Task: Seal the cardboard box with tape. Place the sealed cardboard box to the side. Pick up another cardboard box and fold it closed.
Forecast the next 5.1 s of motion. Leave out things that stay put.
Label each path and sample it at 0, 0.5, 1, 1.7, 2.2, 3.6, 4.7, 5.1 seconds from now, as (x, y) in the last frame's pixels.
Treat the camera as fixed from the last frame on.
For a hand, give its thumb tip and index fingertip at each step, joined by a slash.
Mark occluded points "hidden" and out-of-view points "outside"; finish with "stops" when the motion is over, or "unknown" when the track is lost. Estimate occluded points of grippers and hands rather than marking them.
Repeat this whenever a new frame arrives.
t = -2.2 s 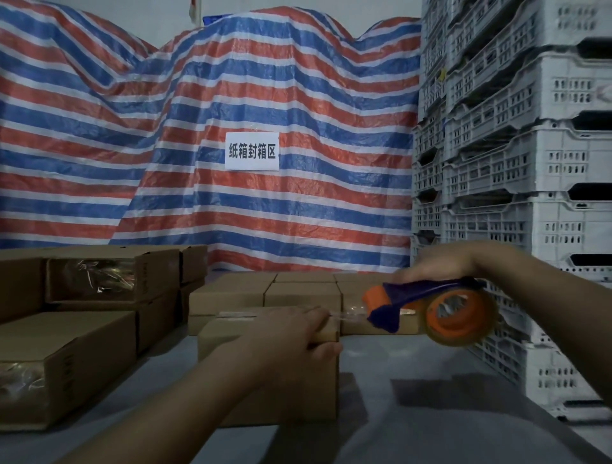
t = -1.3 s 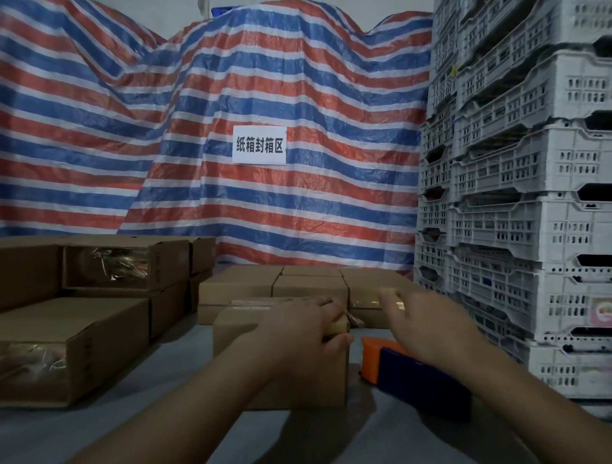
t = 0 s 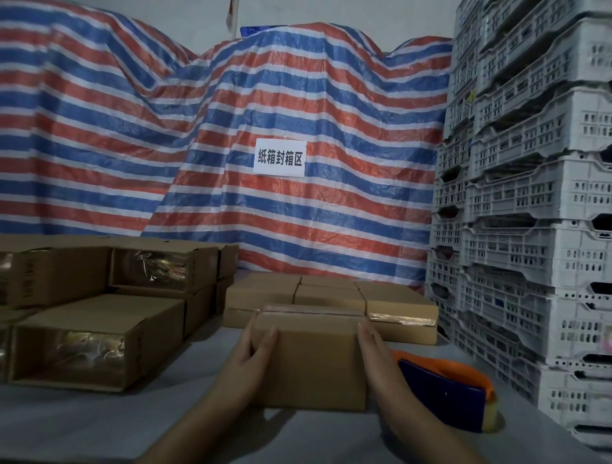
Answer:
brown cardboard box: (311, 360) (310, 361) (292, 338) (259, 345) (248, 325) (223, 315) stops
brown cardboard box: (46, 272) (46, 272) (46, 272) (46, 272) (46, 272) (46, 272) (23, 277) (59, 250)
left hand: (275, 324)/(264, 304) (273, 327)/(272, 317) (260, 294)/(252, 314) (222, 307)/(223, 318) (211, 291)/(209, 308) (62, 266)/(68, 231) outside outside
right hand: (362, 316)/(357, 312) (353, 325)/(346, 329) (327, 301)/(331, 333) (271, 344)/(284, 319) (256, 326)/(273, 306) (114, 256)/(125, 246) (7, 255)/(19, 252) (44, 203)/(35, 212)

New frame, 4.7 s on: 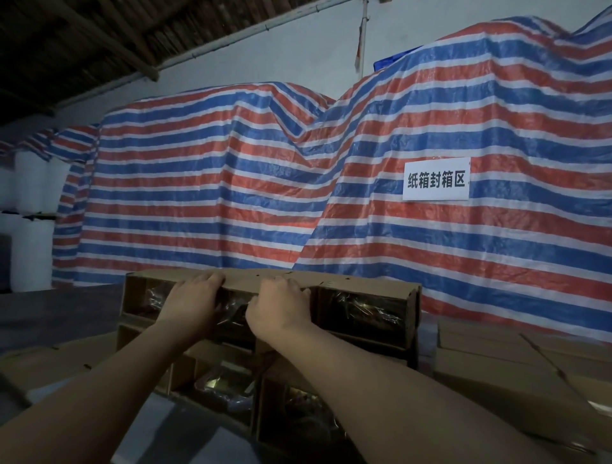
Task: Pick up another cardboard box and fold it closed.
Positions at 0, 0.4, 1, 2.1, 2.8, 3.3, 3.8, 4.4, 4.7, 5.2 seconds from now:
brown cardboard box: (232, 308) (261, 285) (465, 313) outside hidden hidden outside outside outside outside
left hand: (226, 299)/(228, 273) (225, 247)/(230, 239) (494, 220)/(486, 237) (571, 391)/outside unknown
right hand: (251, 296)/(258, 292) (288, 243)/(284, 254) outside outside unknown

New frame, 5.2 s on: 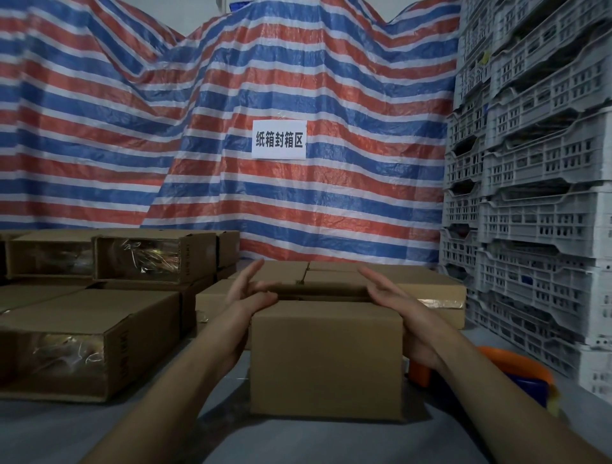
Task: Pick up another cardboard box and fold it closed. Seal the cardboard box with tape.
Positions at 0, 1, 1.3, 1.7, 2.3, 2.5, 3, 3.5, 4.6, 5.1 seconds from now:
orange and blue tape dispenser: (509, 376) (509, 376) (509, 376) (485, 388) (450, 255) (366, 230) (325, 243) (321, 246) (328, 266) (321, 273)
left hand: (274, 293)/(271, 261) (373, 320)/(358, 294) (371, 320)/(350, 291) (374, 323)/(350, 290) (355, 285)/(350, 296) (322, 267)/(324, 287) (281, 239)/(305, 260) (294, 261)/(298, 258) (249, 288)/(254, 297) (247, 307)/(254, 314)
right hand: (362, 287)/(354, 266) (363, 292)/(348, 295) (391, 268)/(377, 280) (437, 350)/(478, 377) (433, 211)/(441, 254) (361, 192)/(357, 224) (328, 206)/(330, 241) (317, 210)/(327, 240) (312, 243)/(325, 258) (302, 256)/(321, 264)

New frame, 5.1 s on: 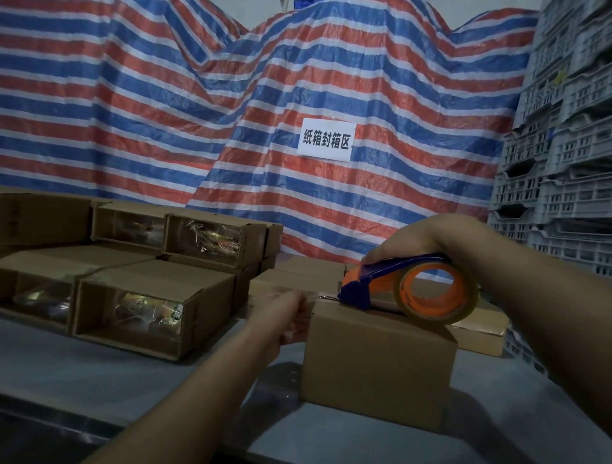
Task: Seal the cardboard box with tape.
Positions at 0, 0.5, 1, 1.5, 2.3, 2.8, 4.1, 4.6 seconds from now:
orange and blue tape dispenser: (411, 286) (409, 287) (409, 289) (409, 288) (410, 289) (411, 288) (481, 299) (488, 301)
left hand: (303, 300)/(308, 307) (319, 310)/(327, 323) (316, 314)/(323, 325) (318, 316)/(327, 324) (318, 327)/(323, 325) (294, 290)/(313, 316) (324, 285)/(322, 303) (418, 330)/(391, 312)
right hand: (359, 261)/(374, 272) (373, 278)/(370, 279) (370, 271)/(368, 274) (359, 263)/(370, 270) (361, 265)/(368, 272) (360, 262)/(372, 277) (414, 271)/(447, 284) (426, 263)/(453, 288)

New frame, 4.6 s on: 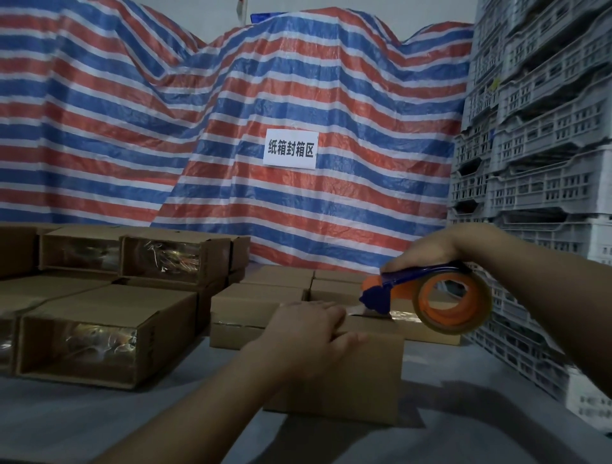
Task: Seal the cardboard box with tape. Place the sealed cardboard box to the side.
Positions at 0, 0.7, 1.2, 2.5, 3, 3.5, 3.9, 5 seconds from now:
orange and blue tape dispenser: (427, 296) (451, 334) (484, 326) (432, 374) (438, 383) stops
brown cardboard box: (335, 368) (339, 368) (339, 365) (337, 366) (337, 366) (336, 367) (335, 365) (363, 323)
left hand: (367, 330)/(347, 315) (423, 342)/(407, 323) (421, 344)/(403, 313) (420, 346)/(402, 311) (420, 346)/(401, 320) (413, 366)/(395, 319) (352, 265)/(348, 254) (332, 296)/(317, 295)
right hand: (378, 265)/(405, 286) (411, 288)/(421, 309) (428, 296)/(459, 310) (426, 356)/(464, 377) (391, 252)/(376, 256) (396, 275)/(371, 281) (414, 285)/(384, 293) (384, 289)/(394, 305)

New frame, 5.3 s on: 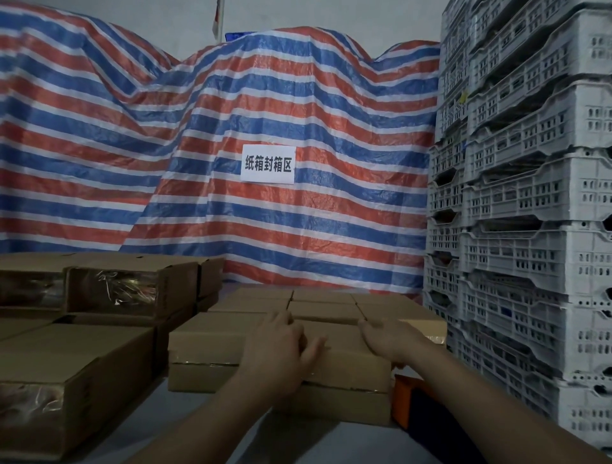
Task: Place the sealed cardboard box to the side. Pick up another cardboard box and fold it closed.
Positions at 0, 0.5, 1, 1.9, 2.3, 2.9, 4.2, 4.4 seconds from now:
brown cardboard box: (333, 369) (324, 359) (332, 353) (327, 358) stops
brown cardboard box: outside outside outside outside outside outside (130, 222) (224, 259)
left hand: (325, 332)/(306, 339) (318, 347)/(298, 324) (305, 338)/(288, 307) outside outside outside (72, 141)/(93, 166) (161, 181)/(171, 191)
right hand: (358, 315)/(368, 335) (345, 325)/(345, 340) (339, 311)/(345, 315) outside/(18, 337) outside outside (217, 143)/(204, 164) (288, 180)/(285, 189)

